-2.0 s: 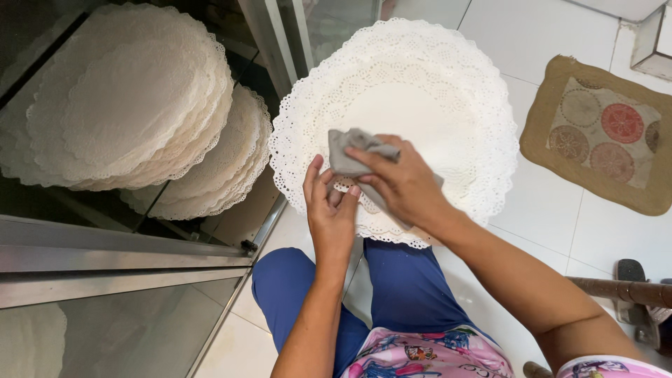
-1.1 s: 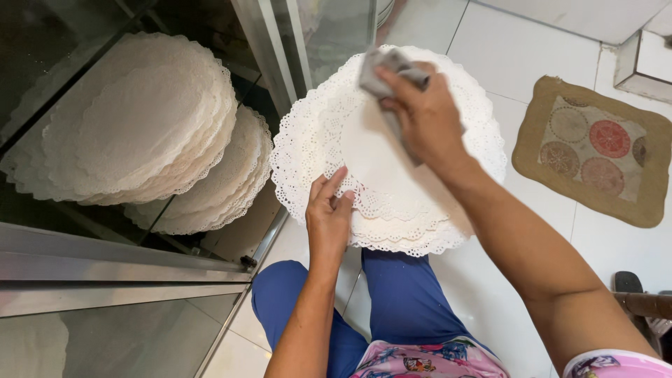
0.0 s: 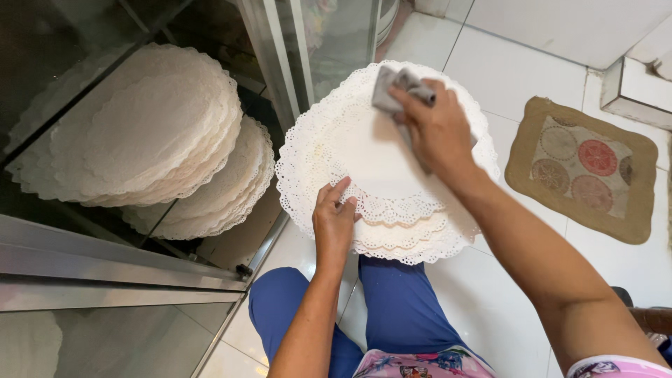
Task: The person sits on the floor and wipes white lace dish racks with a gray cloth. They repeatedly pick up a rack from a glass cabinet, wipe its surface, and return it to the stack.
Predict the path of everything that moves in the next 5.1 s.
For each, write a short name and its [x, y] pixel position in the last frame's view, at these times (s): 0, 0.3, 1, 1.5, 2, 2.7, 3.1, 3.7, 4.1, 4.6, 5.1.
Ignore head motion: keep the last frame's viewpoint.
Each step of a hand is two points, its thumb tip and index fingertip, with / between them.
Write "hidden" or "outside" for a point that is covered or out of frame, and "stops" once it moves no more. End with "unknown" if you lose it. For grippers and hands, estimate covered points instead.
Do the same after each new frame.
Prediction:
gray cloth: [401, 97] [365, 178] [417, 107] [362, 79] [220, 91] [198, 117] [369, 114] [404, 147] stops
white lace doily: [388, 147] [394, 151] [394, 150] [314, 117] [163, 114] [139, 125] [141, 115] stops
left hand: [352, 201]/[347, 182] [357, 202]/[349, 185] [355, 200]/[345, 177] [288, 181]/[259, 151] [139, 166]/[102, 156] [150, 176]/[112, 165] [224, 213]/[200, 190] [332, 238]/[327, 220] [342, 229]/[326, 206] [358, 232]/[345, 209] [354, 232]/[339, 207]
right hand: [399, 112]/[391, 89] [366, 194]/[357, 175] [418, 123]/[414, 105] [360, 97]/[346, 65] [220, 108]/[202, 79] [202, 133]/[188, 112] [369, 132]/[358, 104] [403, 159]/[397, 137] stops

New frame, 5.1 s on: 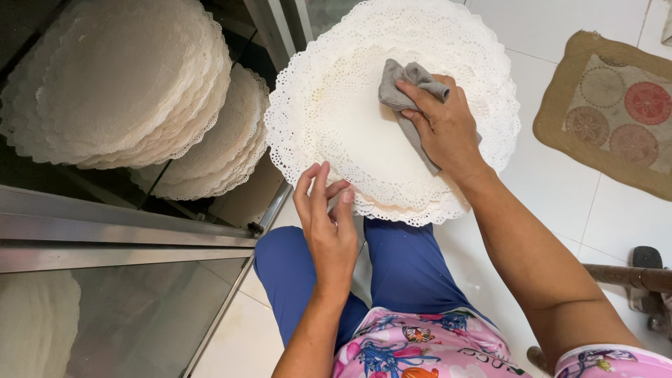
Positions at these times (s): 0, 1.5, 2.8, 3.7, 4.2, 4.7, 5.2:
gray cloth: [407, 92] [414, 43] [410, 13] [443, 59] [419, 74] [385, 103] [460, 40]
white lace doily: [388, 132] [392, 114] [393, 108] [394, 105] [385, 103] [397, 112] [396, 108]
left hand: [343, 194]/[325, 166] [344, 164]/[321, 136] [344, 157]/[314, 122] [350, 159]/[324, 135] [337, 157]/[317, 143] [351, 162]/[343, 154] [353, 158]/[350, 151]
right hand: [407, 108]/[400, 81] [412, 61]/[410, 34] [410, 35]/[407, 10] [437, 82]/[436, 54] [415, 98]/[410, 63] [387, 122]/[375, 99] [456, 61]/[455, 35]

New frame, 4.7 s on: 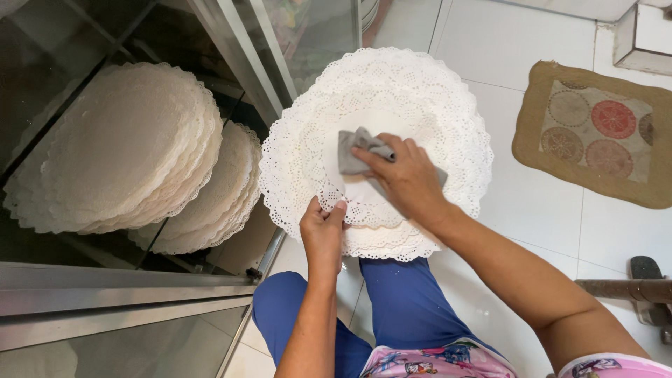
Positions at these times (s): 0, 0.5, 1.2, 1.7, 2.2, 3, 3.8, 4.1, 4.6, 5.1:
gray cloth: [363, 153] [423, 93] [342, 156] [357, 97] [311, 130] [320, 106] [332, 151] [342, 163] [396, 99] [380, 83]
white lace doily: [378, 155] [376, 152] [378, 157] [374, 160] [373, 155] [371, 158] [367, 157] [369, 159] [371, 157] [336, 144]
left hand: [340, 206]/[332, 198] [340, 203]/[337, 197] [336, 202]/[340, 201] [334, 203]/[338, 202] [329, 199]/[334, 196] [327, 201]/[332, 201] [324, 206]/[328, 201] [322, 208]/[325, 203] [325, 204]/[328, 199] [292, 196]/[293, 195]
right hand: [367, 169]/[354, 150] [422, 111]/[418, 90] [345, 170]/[334, 153] [359, 114]/[353, 94] [312, 149]/[298, 127] [317, 128]/[311, 103] [336, 169]/[321, 149] [351, 180]/[334, 159] [393, 120]/[393, 95] [374, 102]/[366, 70]

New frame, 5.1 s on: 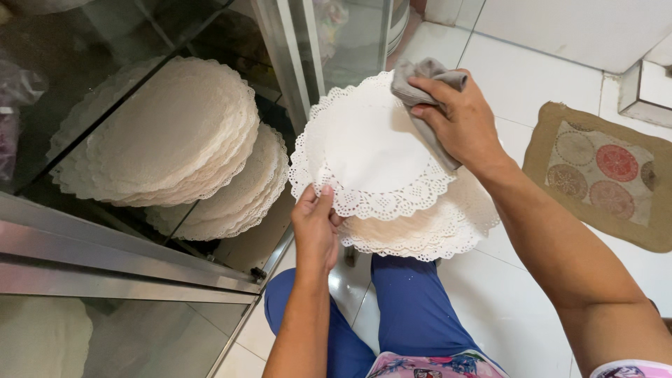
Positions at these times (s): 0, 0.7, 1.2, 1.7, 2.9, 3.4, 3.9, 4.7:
gray cloth: [424, 92] [275, 88] [212, 113] [241, 112] [414, 149] stops
white lace doily: [370, 147] [185, 127] [165, 123] stops
white lace doily: [415, 223] [415, 223] [415, 223] [415, 223] [415, 223] [415, 223] [392, 170] [396, 164]
left hand: [329, 187]/[330, 186] [174, 179]/[177, 197] [169, 175]/[143, 173] [212, 193]/[171, 182] [323, 201]/[308, 174] [328, 207]/[316, 183] [330, 201]/[316, 177] [340, 192]/[336, 175]
right hand: [416, 109]/[413, 80] [270, 105]/[261, 73] [203, 129]/[199, 102] [237, 130]/[227, 101] [411, 165]/[409, 143] stops

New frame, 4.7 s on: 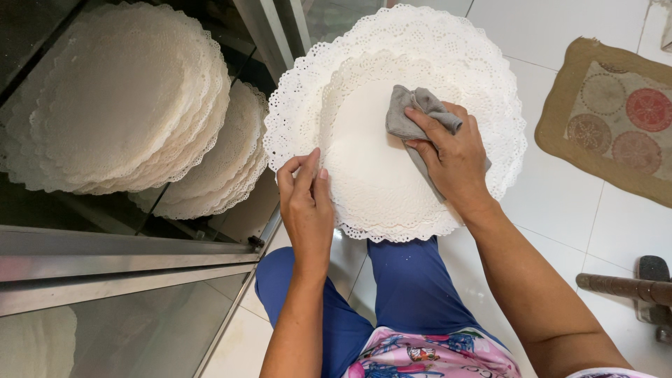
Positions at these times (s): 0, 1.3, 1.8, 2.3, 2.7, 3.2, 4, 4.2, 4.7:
gray cloth: [416, 118] [350, 161] [373, 118] [403, 49] [326, 138] [358, 58] [351, 165] [361, 156] [446, 78]
left hand: [323, 174]/[317, 153] [344, 186]/[335, 171] [339, 185]/[334, 173] [339, 178]/[331, 165] [339, 178]/[341, 173] [336, 177]/[341, 173] [339, 179]/[344, 172] [341, 182]/[344, 179] [342, 181]/[343, 180]
right hand: [410, 138]/[410, 108] [349, 181]/[339, 157] [370, 143]/[361, 113] [399, 76]/[392, 48] [329, 159]/[315, 134] [354, 83]/[351, 60] [357, 180]/[341, 162] [365, 174]/[351, 152] [436, 100]/[440, 71]

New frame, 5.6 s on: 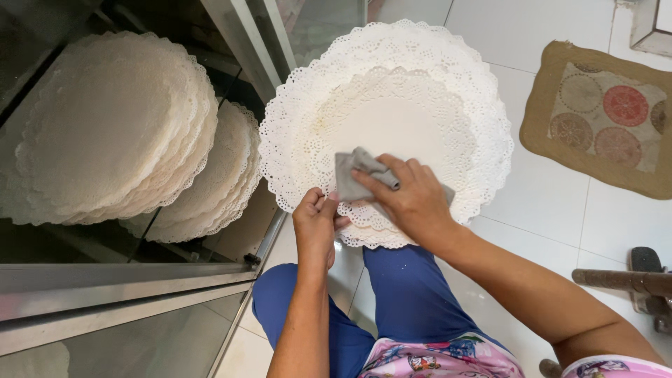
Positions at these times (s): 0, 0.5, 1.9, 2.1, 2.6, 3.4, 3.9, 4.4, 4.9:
gray cloth: [363, 174] [428, 103] [177, 102] [144, 109] [129, 127] [383, 119] [390, 125] [401, 118] [351, 172]
white lace doily: [395, 143] [385, 148] [146, 113] [116, 123] [96, 129] [112, 115] stops
white lace doily: hidden hidden [371, 161] [371, 161] [371, 161] [371, 161] [371, 161] [380, 159] [387, 143]
left hand: [332, 199]/[335, 197] [333, 196]/[332, 194] [122, 202]/[111, 193] [103, 203]/[85, 194] [86, 213]/[40, 220] [276, 211]/[274, 191] [298, 200]/[291, 178] [333, 205]/[326, 174] [345, 200]/[339, 181]
right hand: [366, 192]/[354, 173] [420, 123]/[421, 96] [186, 131]/[157, 97] [153, 138]/[128, 109] [142, 149]/[121, 126] [376, 137]/[370, 104] [386, 142]/[381, 117] [394, 138]/[390, 110] [353, 192]/[342, 169]

